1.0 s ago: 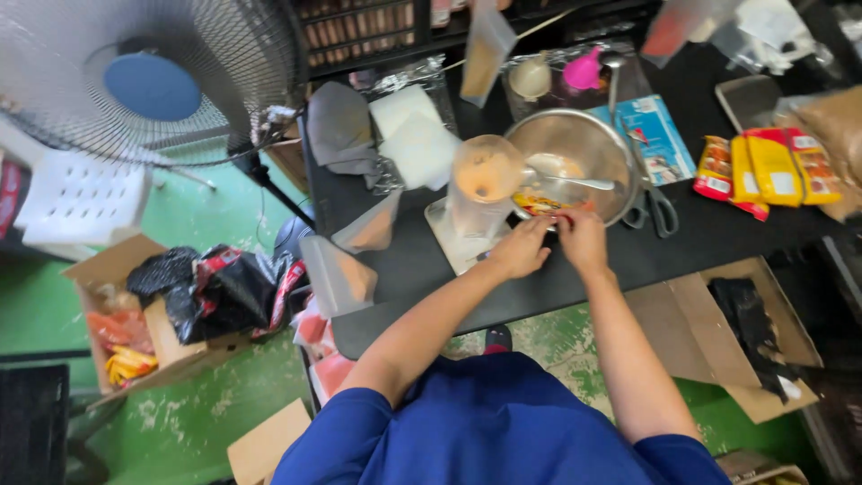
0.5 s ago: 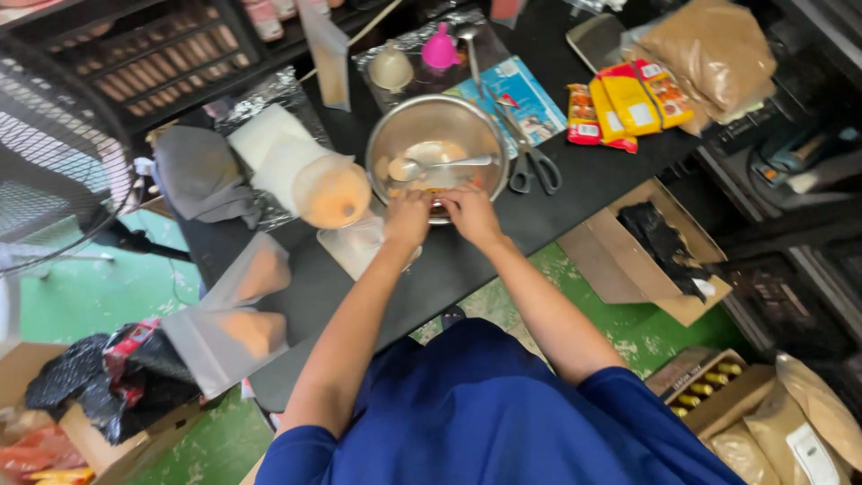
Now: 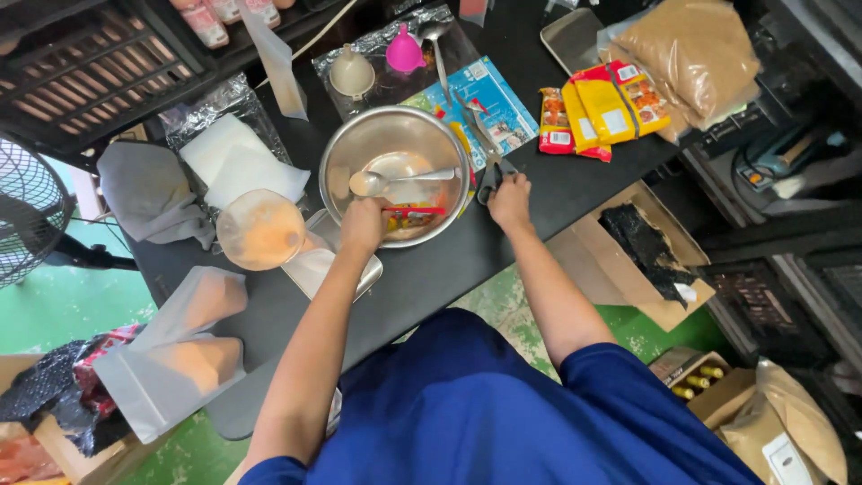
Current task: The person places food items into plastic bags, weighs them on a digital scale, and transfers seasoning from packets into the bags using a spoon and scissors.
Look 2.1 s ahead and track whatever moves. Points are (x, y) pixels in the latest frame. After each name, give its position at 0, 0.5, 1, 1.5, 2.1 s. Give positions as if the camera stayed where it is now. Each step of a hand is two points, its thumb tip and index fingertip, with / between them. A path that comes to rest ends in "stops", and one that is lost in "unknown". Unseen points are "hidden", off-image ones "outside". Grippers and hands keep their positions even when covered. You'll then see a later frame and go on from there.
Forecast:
red and yellow seasoning packet: (411, 216) (440, 188) (425, 206) (391, 215) (392, 215)
gray-handled scissors: (489, 156) (490, 161) (502, 205) (476, 213) (454, 204)
left hand: (388, 213)/(391, 209) (437, 211)/(435, 187) (431, 206)/(420, 207) (404, 193)/(405, 189) (404, 194)/(405, 191)
right hand: (494, 186)/(503, 174) (489, 195)/(499, 191) (497, 228)/(508, 233) (490, 262)/(504, 219) (463, 242)/(475, 211)

